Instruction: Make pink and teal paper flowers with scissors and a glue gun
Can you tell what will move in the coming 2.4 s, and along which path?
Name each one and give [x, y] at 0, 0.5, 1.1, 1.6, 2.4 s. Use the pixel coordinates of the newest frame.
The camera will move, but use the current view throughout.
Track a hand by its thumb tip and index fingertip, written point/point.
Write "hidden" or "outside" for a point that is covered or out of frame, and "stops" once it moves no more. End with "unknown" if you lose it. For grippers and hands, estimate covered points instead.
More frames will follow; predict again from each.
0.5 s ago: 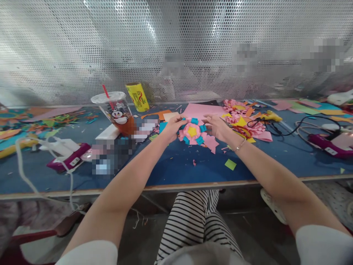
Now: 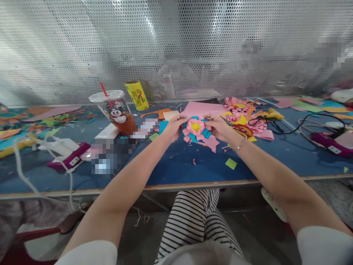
pink and teal paper flower with yellow center: [196, 128] [195, 135] [195, 141] stops
left hand: [191, 118]/[188, 119] [182, 116]/[180, 114] [187, 115]/[189, 118] [194, 121]/[197, 120] [186, 115]/[192, 116]

